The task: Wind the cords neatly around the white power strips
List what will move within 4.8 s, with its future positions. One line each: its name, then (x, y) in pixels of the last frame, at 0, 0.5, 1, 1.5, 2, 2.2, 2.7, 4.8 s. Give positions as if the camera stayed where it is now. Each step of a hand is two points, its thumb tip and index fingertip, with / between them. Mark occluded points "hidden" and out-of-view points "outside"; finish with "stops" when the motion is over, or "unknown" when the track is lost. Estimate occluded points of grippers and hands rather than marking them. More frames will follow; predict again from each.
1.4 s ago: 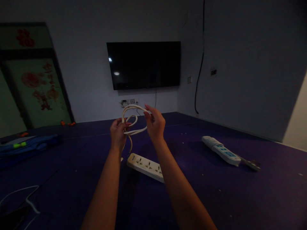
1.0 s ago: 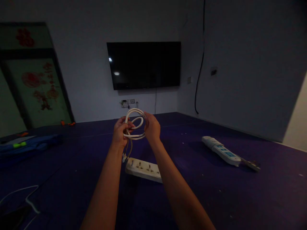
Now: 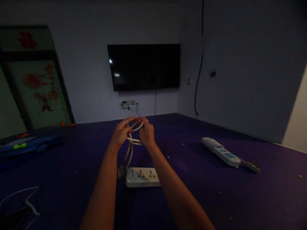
off-white power strip with cord: (146, 177) (154, 183) (162, 179) (161, 184) (162, 182) (165, 182) (167, 173) (141, 146)
left hand: (132, 130)/(138, 120) (143, 144)/(143, 135) (146, 130)/(145, 120) (147, 131)/(149, 123) (149, 136)/(152, 134) (151, 142)/(150, 137) (141, 128)/(141, 122) (133, 121)/(138, 131)
right hand: (140, 123)/(135, 122) (139, 123)/(132, 117) (142, 114)/(135, 111) (144, 114)/(139, 109) (159, 112)/(154, 108) (184, 107)/(180, 105) (162, 120)/(165, 107) (137, 124)/(143, 115)

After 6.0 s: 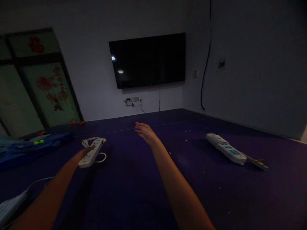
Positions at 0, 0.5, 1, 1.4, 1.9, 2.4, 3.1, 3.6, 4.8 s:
off-white power strip with cord: (92, 153) (90, 155) (88, 157) (87, 159) stops
white power strip with blue sockets: (226, 149) (226, 149) (226, 149) (226, 149) (226, 149) (226, 149) (222, 148) (172, 109) (118, 113)
right hand: (136, 127)/(134, 123) (142, 123)/(139, 121) (145, 121)/(141, 120) (137, 123)/(133, 123) (163, 113)/(160, 114) (203, 133)/(211, 131) (212, 142)/(223, 144) (176, 102)/(177, 106) (127, 125)/(129, 110)

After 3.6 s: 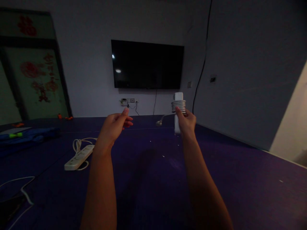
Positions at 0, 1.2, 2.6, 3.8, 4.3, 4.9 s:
white power strip with blue sockets: (178, 113) (127, 111) (130, 119) (121, 116) (122, 119) (125, 120)
left hand: (129, 108)/(132, 120) (132, 106)/(127, 107) (130, 113)/(131, 112) unknown
right hand: (176, 107)/(176, 111) (128, 124)/(130, 109) (130, 122)/(131, 111) (128, 118)/(124, 113) (142, 116)/(139, 114) (130, 125)/(133, 110)

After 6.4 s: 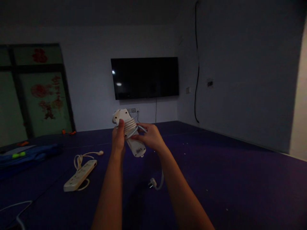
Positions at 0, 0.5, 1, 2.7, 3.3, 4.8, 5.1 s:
white power strip with blue sockets: (130, 132) (130, 121) (117, 127) (136, 135) (136, 134) (123, 131) (123, 132)
left hand: (121, 119)/(130, 122) (137, 119)/(128, 118) (126, 119)/(118, 122) (135, 126)/(136, 123) (138, 127)/(137, 119) (118, 118)/(119, 121) (115, 120)/(122, 119)
right hand: (131, 137)/(132, 129) (137, 129)/(137, 119) (128, 133)/(126, 122) (136, 138)/(134, 123) (138, 139)/(134, 127) (131, 127)/(128, 121) (152, 122)/(149, 122)

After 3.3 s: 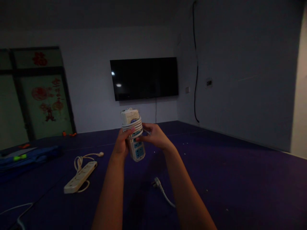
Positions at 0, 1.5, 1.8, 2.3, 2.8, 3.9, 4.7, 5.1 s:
white power strip with blue sockets: (134, 135) (120, 132) (121, 133) (134, 135) (134, 138) (125, 123) (126, 135) (135, 137)
left hand: (135, 128)/(135, 120) (116, 120)/(117, 122) (112, 121)/(119, 120) (129, 123)/(136, 122) (129, 125)/(140, 125) (136, 120)/(130, 121) (122, 121)/(125, 123) (134, 124)/(136, 124)
right hand: (135, 140)/(132, 128) (129, 128)/(126, 122) (150, 123)/(148, 122) (142, 123)/(135, 125) (138, 135)/(135, 137) (132, 134)/(133, 130) (149, 126)/(149, 122) (142, 121)/(135, 125)

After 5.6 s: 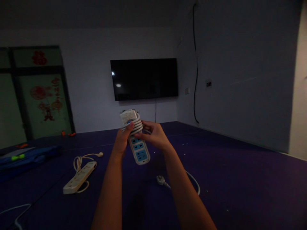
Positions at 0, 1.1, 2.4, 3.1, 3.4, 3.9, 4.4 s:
white power strip with blue sockets: (136, 137) (125, 135) (128, 139) (130, 122) (117, 132) (121, 137) (125, 139)
left hand: (133, 122)/(137, 124) (121, 119)/(123, 123) unknown
right hand: (134, 135)/(133, 123) (136, 128)/(132, 120) (127, 138)/(129, 124) (133, 131)/(131, 123) (123, 137)/(117, 132) (146, 124)/(144, 121) (141, 124)/(138, 125)

